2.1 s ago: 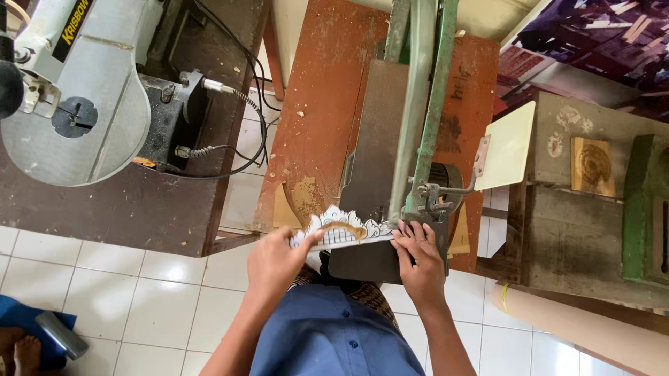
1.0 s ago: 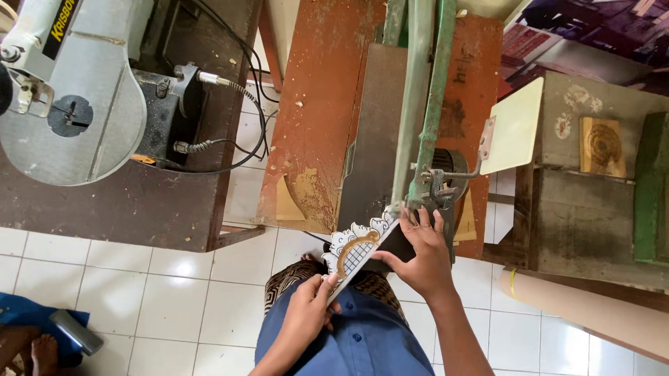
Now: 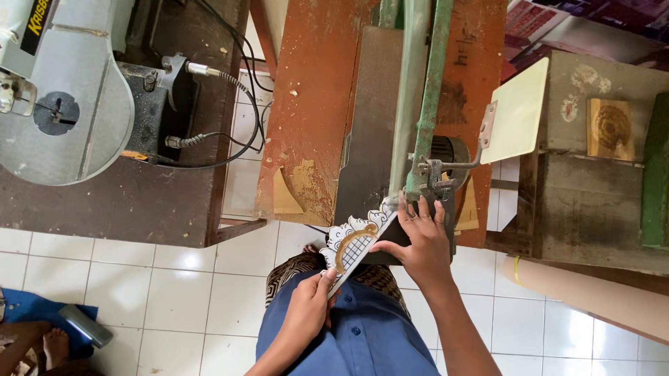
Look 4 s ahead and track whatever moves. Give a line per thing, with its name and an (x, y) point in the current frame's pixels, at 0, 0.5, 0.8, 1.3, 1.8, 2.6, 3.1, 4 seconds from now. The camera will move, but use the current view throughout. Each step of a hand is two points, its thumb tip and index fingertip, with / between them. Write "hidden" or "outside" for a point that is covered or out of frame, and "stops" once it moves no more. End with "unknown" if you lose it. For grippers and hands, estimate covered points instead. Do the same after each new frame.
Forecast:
left hand: (333, 269)/(337, 297) (333, 267)/(331, 299) (332, 267)/(333, 294) (330, 265)/(333, 292) (331, 264)/(333, 292) (331, 262)/(332, 292) (331, 261)/(334, 288) (328, 258)/(327, 286)

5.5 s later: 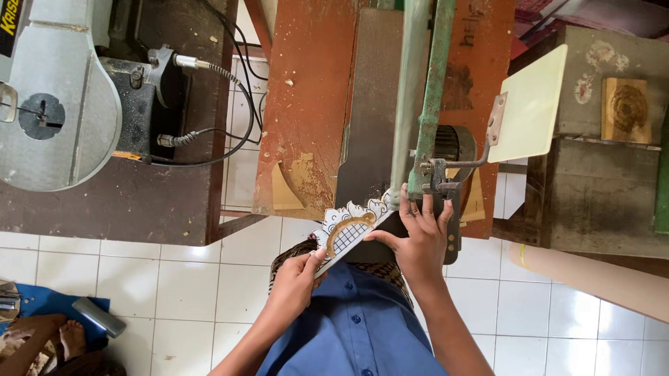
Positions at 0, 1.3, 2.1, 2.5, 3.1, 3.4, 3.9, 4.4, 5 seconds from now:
left hand: (323, 250)/(319, 275) (313, 239)/(312, 266) (314, 239)/(311, 267) (312, 238)/(309, 264) stops
right hand: (368, 237)/(404, 188) (370, 227)/(401, 196) stops

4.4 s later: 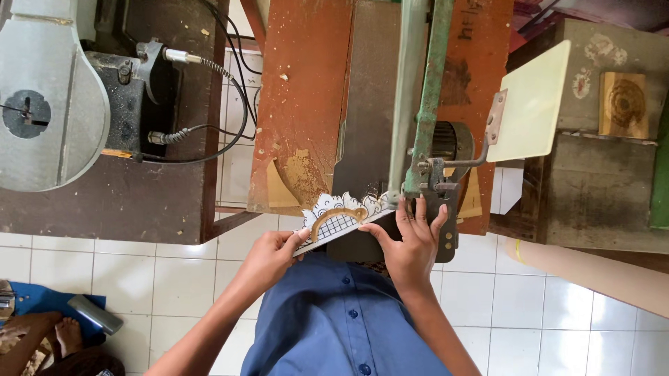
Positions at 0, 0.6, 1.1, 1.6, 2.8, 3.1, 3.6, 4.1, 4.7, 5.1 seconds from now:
left hand: (304, 232)/(301, 260) (306, 233)/(303, 260) (306, 233)/(304, 259) (306, 233)/(303, 258) (305, 230)/(302, 255) (306, 229)/(303, 254) (307, 230)/(303, 257) (310, 240)/(307, 266) (315, 246)/(316, 274) (317, 247)/(313, 276)

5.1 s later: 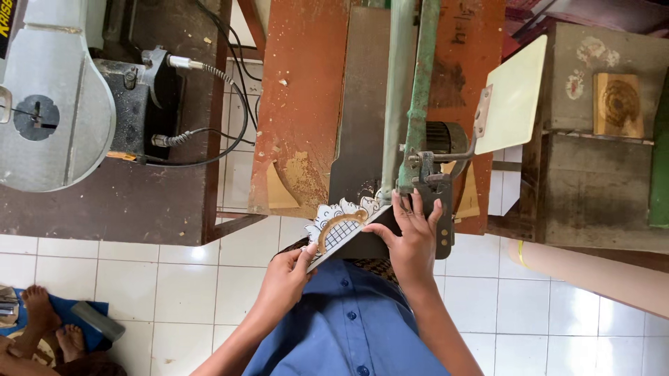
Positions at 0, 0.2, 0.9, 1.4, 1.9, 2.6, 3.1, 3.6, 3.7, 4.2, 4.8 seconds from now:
white ornamental wood cutout with gold arch: (338, 230) (337, 231) (341, 234) (344, 240) (344, 247) (331, 220) (329, 204) (328, 198) (328, 196) (329, 191) (328, 188)
left hand: (314, 244)/(310, 272) (315, 247)/(320, 272) (318, 252)/(326, 275) (321, 260)/(321, 291) (320, 267)/(321, 296) (305, 223)/(293, 244) (303, 201)/(292, 216) (302, 190)/(289, 209) (303, 190)/(288, 207) (303, 185)/(289, 203) (303, 181)/(291, 199)
right hand: (366, 229)/(392, 195) (367, 229)/(392, 195) (369, 230)/(391, 195) (370, 234)/(391, 194) (372, 244)/(395, 206) (380, 234)/(393, 223) (379, 226)/(389, 220) (381, 220)/(391, 213) (381, 219)/(390, 213) (381, 216)/(391, 210) (382, 213)/(391, 209)

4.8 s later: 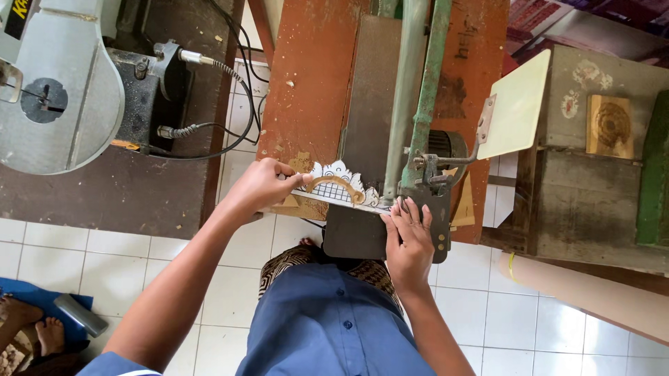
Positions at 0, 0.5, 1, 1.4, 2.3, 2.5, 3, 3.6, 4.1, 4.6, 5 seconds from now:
white ornamental wood cutout with gold arch: (331, 187) (333, 181) (334, 178) (335, 178) (333, 180) (333, 180) (333, 181) (330, 188) (326, 206) (290, 232) (273, 246)
left hand: (307, 179)/(294, 196) (312, 170)/(298, 184) (315, 164)/(305, 174) (312, 163)/(304, 173) (312, 168)/(302, 179) (311, 168)/(299, 182) (311, 169)/(298, 184) (305, 179)/(292, 194) (298, 202)/(288, 217) (262, 232)/(249, 252) (234, 248)/(233, 279)
right hand: (382, 215)/(391, 211) (381, 215)/(390, 212) (380, 216)/(389, 213) (380, 215)/(389, 214) (382, 214)/(390, 212) (383, 215)/(391, 212) (384, 214)/(391, 211) (383, 217)/(392, 214) (378, 223)/(390, 213) (399, 229)/(397, 212) (401, 232)/(394, 217)

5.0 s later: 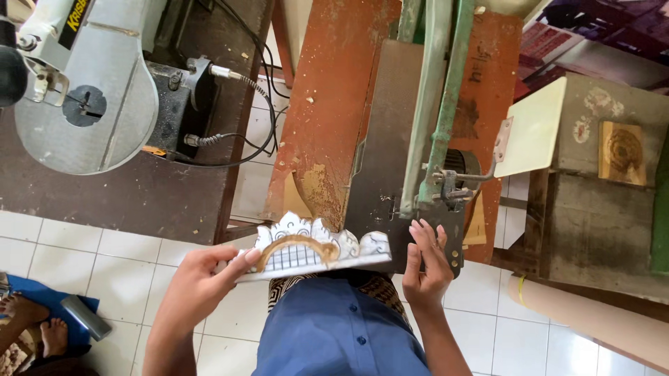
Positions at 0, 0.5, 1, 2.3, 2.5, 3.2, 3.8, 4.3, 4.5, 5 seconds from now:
white ornamental wood cutout with gold arch: (293, 253) (295, 307) (291, 292) (338, 215) (338, 212) (347, 202) stops
left hand: (256, 253)/(253, 282) (247, 309)/(224, 340) (239, 295)/(234, 327) (324, 206)/(286, 219) (328, 204)/(286, 213) (339, 190)/(313, 206) (341, 187)/(296, 189) stops
right hand: (416, 246)/(410, 230) (414, 242)/(409, 230) (414, 241)/(409, 231) (390, 254)/(400, 238) (391, 252)/(398, 240) (400, 243)/(401, 241) (402, 240)/(404, 237) stops

